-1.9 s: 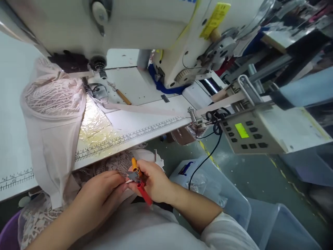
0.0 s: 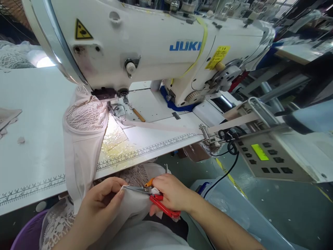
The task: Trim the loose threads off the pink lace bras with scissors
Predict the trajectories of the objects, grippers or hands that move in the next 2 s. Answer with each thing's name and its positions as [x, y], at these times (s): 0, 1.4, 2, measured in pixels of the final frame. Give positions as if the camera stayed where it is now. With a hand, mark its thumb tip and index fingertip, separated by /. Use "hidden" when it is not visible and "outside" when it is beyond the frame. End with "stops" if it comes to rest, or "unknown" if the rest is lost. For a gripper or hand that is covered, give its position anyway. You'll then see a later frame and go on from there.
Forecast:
pink lace bra: [131, 205] [126, 216] [126, 216]
left hand: [125, 188]/[121, 201] [119, 199]/[122, 200] [119, 201]/[122, 199]
right hand: [150, 201]/[157, 196] [145, 216]/[151, 194] [149, 204]/[156, 197]

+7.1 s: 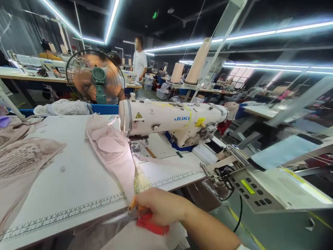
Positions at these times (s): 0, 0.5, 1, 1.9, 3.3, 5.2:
scissors with red and orange handles: [134, 214] [112, 218] [106, 206] [138, 202] [134, 226] outside
pink lace bra: hidden outside [137, 240] [127, 248] outside outside
right hand: [144, 224]/[142, 220] [124, 224]/[131, 213] [119, 214]/[127, 205] [127, 231]/[132, 215] outside/[138, 238] outside

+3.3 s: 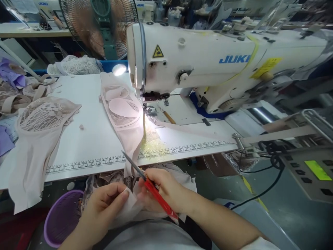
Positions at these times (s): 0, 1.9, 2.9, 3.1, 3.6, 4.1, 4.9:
scissors with red and orange handles: [146, 181] [158, 201] [159, 170] [159, 154] [176, 138] stops
pink lace bra: [133, 206] [129, 213] [153, 208] [147, 206] [138, 202] [130, 204] [133, 206]
left hand: [128, 190]/[128, 202] [101, 201]/[105, 195] [144, 183]/[146, 183] [138, 177]/[139, 184] [126, 175]/[121, 173] [113, 180]/[109, 173] [116, 178]/[115, 180]
right hand: [138, 200]/[150, 192] [161, 210]/[164, 202] [140, 184]/[150, 173] [156, 166]/[163, 162] [161, 174]/[156, 165] [145, 206]/[147, 197] [151, 201]/[156, 200]

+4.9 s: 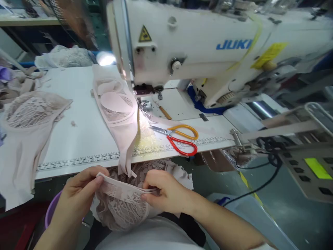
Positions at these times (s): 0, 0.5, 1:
left hand: [105, 176]/[104, 178] [102, 173]/[104, 185] [107, 174]/[105, 181]

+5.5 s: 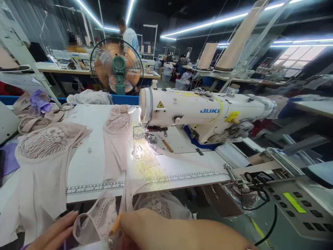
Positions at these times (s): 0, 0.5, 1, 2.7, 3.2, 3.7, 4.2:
scissors with red and orange handles: [113, 235] [160, 225] [146, 203] [138, 196] [167, 246] [157, 241] [170, 229]
pink lace bra: hidden hidden [136, 242] [154, 232] [143, 222] [145, 230] [150, 237]
right hand: outside/[128, 248] [169, 233]/[174, 224] [157, 216]/[161, 205] [148, 211]/[155, 200] outside outside outside/[170, 239]

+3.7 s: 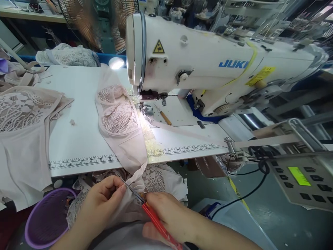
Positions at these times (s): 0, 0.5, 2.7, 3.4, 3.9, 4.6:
scissors with red and orange handles: [146, 206] [158, 200] [146, 196] [161, 170] [155, 171] [145, 179]
pink lace bra: [133, 201] [137, 208] [110, 220] [136, 213] [134, 216] [123, 212]
left hand: [129, 185]/[124, 195] [135, 203]/[135, 207] unknown
right hand: [145, 233]/[156, 215] [144, 225]/[158, 208] [153, 207]/[157, 201] [145, 182]/[149, 175] [133, 186]/[146, 177] [144, 209]/[146, 191]

